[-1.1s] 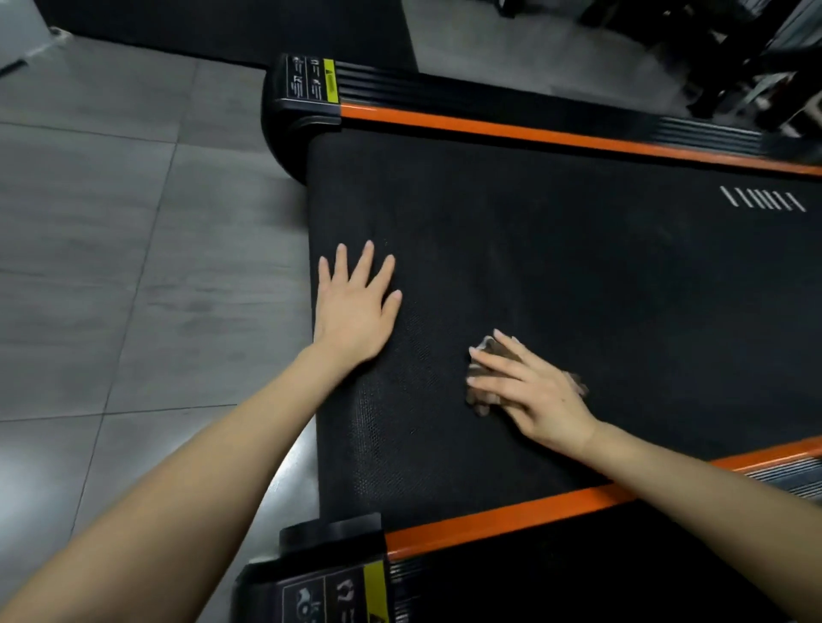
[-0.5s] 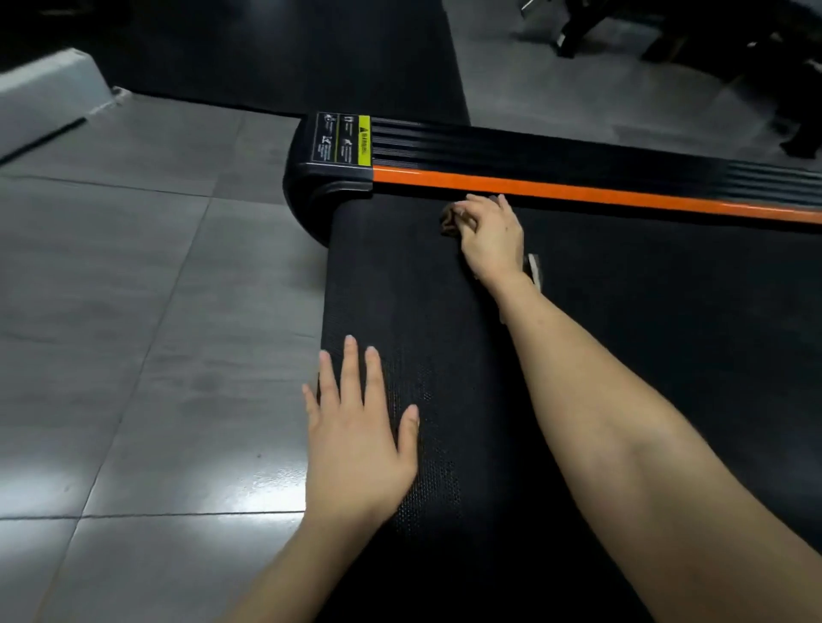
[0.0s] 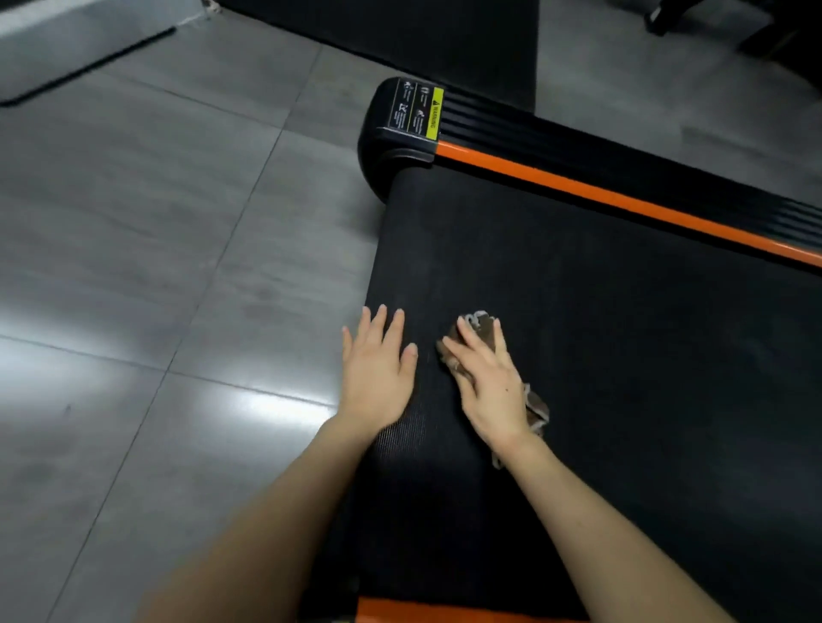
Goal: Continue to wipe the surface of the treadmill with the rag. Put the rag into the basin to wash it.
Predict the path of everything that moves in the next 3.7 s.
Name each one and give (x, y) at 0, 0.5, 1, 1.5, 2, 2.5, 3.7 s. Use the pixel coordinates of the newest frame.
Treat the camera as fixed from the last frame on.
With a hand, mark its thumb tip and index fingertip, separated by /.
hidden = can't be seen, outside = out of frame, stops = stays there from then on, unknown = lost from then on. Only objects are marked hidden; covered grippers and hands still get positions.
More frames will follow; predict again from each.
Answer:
brown patterned rag: (480, 362) (157, 527) hidden hidden hidden hidden hidden
left hand: (409, 341)/(396, 306) outside unknown
right hand: (456, 368)/(445, 341) (131, 527)/(149, 445) unknown

